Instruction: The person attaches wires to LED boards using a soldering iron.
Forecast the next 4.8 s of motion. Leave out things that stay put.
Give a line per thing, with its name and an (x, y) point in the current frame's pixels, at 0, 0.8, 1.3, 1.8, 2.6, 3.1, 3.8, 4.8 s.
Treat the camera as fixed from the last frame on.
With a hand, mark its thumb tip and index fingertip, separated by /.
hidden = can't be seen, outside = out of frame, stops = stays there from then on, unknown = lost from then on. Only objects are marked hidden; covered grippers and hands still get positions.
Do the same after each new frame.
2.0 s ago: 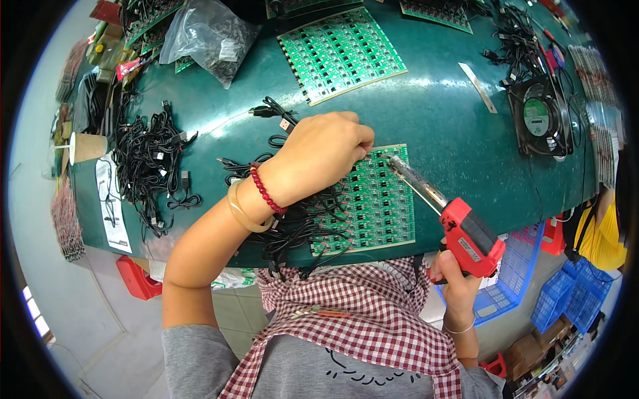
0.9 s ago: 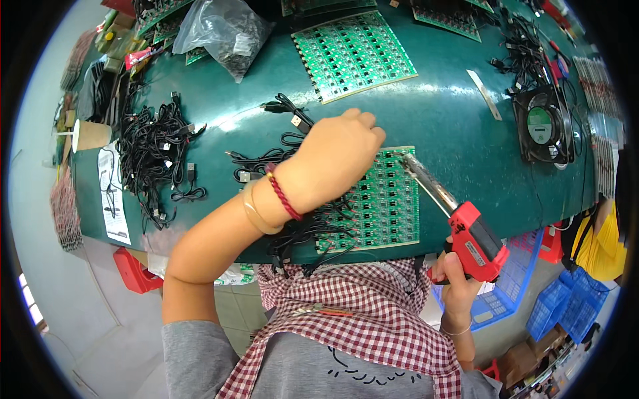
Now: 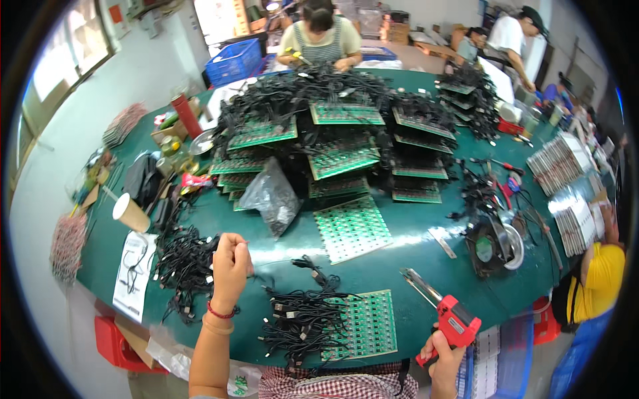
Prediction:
red soldering gun: (452, 318) (427, 305) (420, 304) (419, 304) (434, 337) stops
black USB cable: (247, 271) (354, 345) (361, 344) (367, 345) (337, 323) (337, 324) (339, 324) (338, 318)
left hand: (243, 243)/(245, 247) (379, 324)/(373, 328) (380, 328)/(373, 331) (383, 335)/(379, 332) (358, 296)/(355, 295) stops
right hand: (437, 334)/(440, 325) (392, 331)/(408, 309) (392, 328)/(397, 322) (394, 328)/(399, 317) (421, 352)/(421, 343) (414, 355)/(417, 348) (416, 350)/(414, 353) (418, 355)/(420, 348)

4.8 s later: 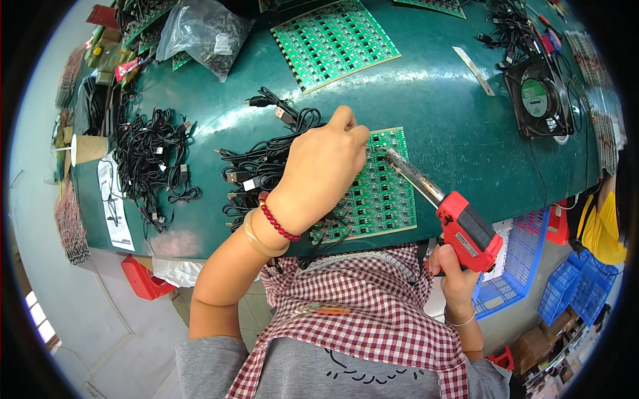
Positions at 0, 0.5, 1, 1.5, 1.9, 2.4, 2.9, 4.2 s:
red soldering gun: (462, 225) (454, 226) (451, 227) (453, 228) (467, 220) (489, 202) (498, 201) (471, 175)
black USB cable: (337, 175) (338, 178) (337, 177) (339, 176) (331, 168) (310, 149) (300, 131) (300, 131)
black USB cable: hidden hidden hidden hidden hidden hidden (158, 128) (348, 210)
left hand: (357, 147)/(354, 145) (356, 152)/(352, 146) (357, 152)/(348, 147) (358, 152)/(349, 149) (351, 159)/(347, 146) (362, 197)/(359, 151) (185, 144)/(174, 133) (340, 192)/(354, 157)
right hand: (443, 246)/(445, 233) (436, 247)/(434, 248) (433, 246)/(432, 242) (436, 249)/(435, 236) (446, 241)/(446, 226) (469, 220)/(469, 208) (482, 216)/(479, 205) (412, 226)/(434, 174)

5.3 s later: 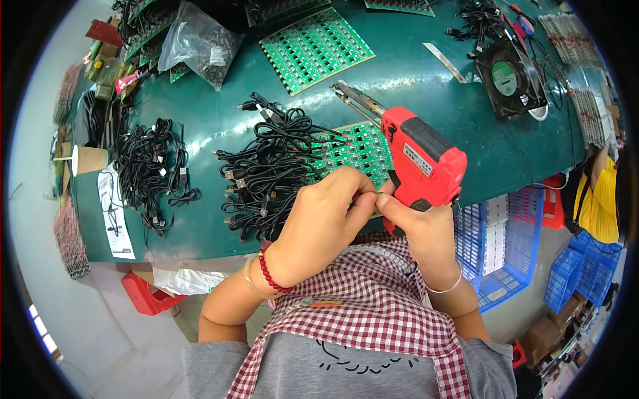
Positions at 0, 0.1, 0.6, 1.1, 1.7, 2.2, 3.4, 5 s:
red soldering gun: (417, 157) (421, 156) (472, 163) (449, 210) (458, 210) (452, 216) (447, 221) (444, 220)
black USB cable: (349, 207) (352, 205) (313, 192) stops
left hand: (370, 192)/(363, 192) (373, 190)/(365, 188) (349, 159)/(344, 155) (342, 151)/(336, 152) (343, 152)/(335, 153) (345, 155)/(338, 153) stops
right hand: (379, 200)/(383, 192) (382, 197)/(386, 189) (439, 188)/(444, 167) (433, 231)/(432, 230) (434, 234)/(436, 214) (430, 242)/(433, 223) (422, 249)/(426, 231) (421, 243)/(423, 229)

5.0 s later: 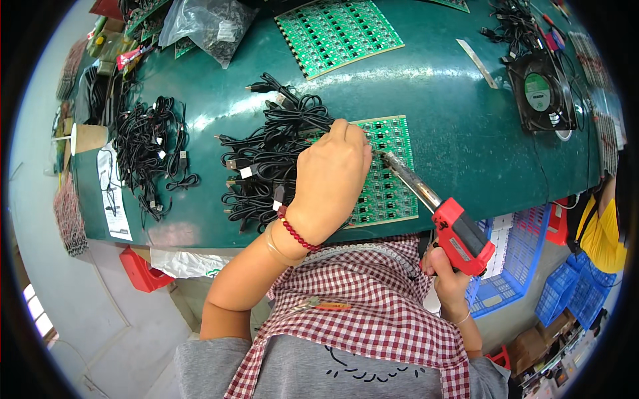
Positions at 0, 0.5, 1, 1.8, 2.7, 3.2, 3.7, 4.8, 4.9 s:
red soldering gun: (456, 230) (468, 231) (480, 229) (498, 214) (496, 204) (450, 176) (454, 179) (471, 203) (468, 202)
black USB cable: (323, 186) (324, 184) (304, 169) (304, 169) (304, 169) (304, 169) (304, 169) hidden hidden
black USB cable: hidden hidden hidden (165, 107) (230, 167) (351, 226) (364, 227) (373, 213) (377, 224)
left hand: (364, 148)/(357, 146) (363, 147)/(358, 146) (358, 169)/(356, 144) (183, 111)/(176, 109) (241, 140)/(243, 147) (371, 220)/(365, 214) (384, 217)/(379, 220) (392, 201)/(390, 200) (397, 214)/(394, 214)
right hand: (430, 252)/(433, 236) (443, 249)/(445, 230) (455, 246)/(457, 226) (478, 229)/(477, 211) (453, 229)/(463, 194) (390, 221)/(406, 184) (402, 223)/(407, 213) (429, 224)/(441, 206) (421, 219)/(428, 220)

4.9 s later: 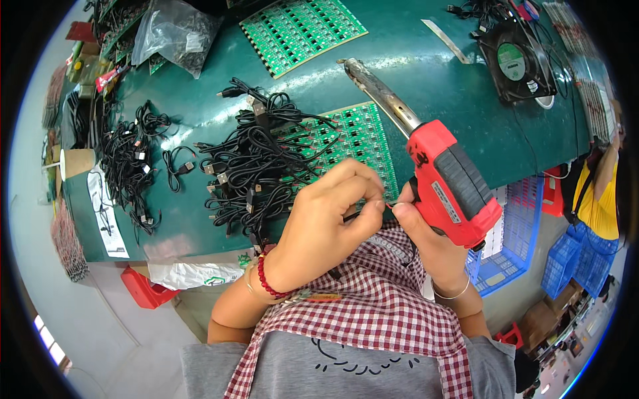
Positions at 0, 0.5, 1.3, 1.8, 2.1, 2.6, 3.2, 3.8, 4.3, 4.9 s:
red soldering gun: (446, 180) (445, 166) (459, 208) (450, 208) (452, 208) (454, 206) (454, 206) (446, 210) (447, 211) (451, 211)
black USB cable: (354, 212) (359, 224) (294, 181) stops
left hand: (374, 201)/(371, 201) (381, 223)/(382, 221) (336, 148)/(329, 151) (336, 150)/(330, 147) (335, 152)/(328, 147) (335, 152)/(331, 152) (333, 146)/(328, 145) (333, 149)/(329, 147) (335, 151)/(330, 150) (334, 151)/(334, 151)
right hand: (399, 202)/(406, 203) (401, 204)/(407, 185) (443, 231)/(437, 212) (433, 231)/(429, 216) (435, 232)/(431, 215) (438, 230)/(433, 215) (438, 229)/(434, 215) (428, 233)/(425, 228) (430, 233)/(425, 233) (433, 232)/(430, 224)

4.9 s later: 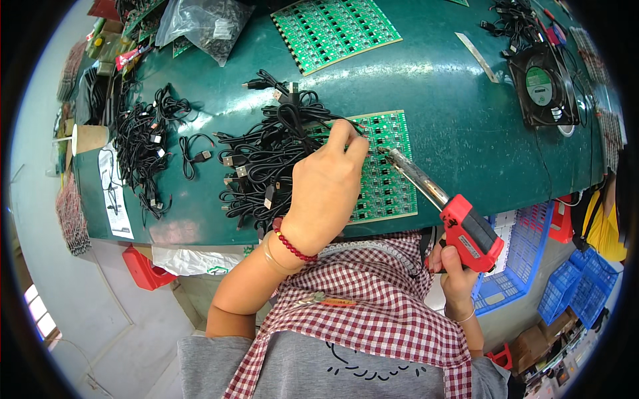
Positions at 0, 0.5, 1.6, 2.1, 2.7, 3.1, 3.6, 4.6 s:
red soldering gun: (465, 227) (460, 228) (464, 232) (464, 236) (459, 237) (465, 237) (491, 225) (509, 223)
black USB cable: (310, 179) (309, 178) (311, 177) (310, 178) (311, 178) (311, 178) (295, 174) (295, 174)
left hand: (358, 155)/(358, 156) (360, 153)/(354, 152) (360, 153)/(353, 152) (364, 154)/(359, 155) (360, 153)/(357, 153) (362, 153)/(358, 153) (360, 182)/(364, 143) (198, 136)/(201, 138)
right hand: (446, 247)/(443, 238) (440, 248)/(438, 239) (437, 253)/(439, 247) (438, 256)/(439, 252) (433, 257)/(434, 253) (441, 255)/(439, 256) (467, 243)/(463, 221) (491, 242)/(483, 215)

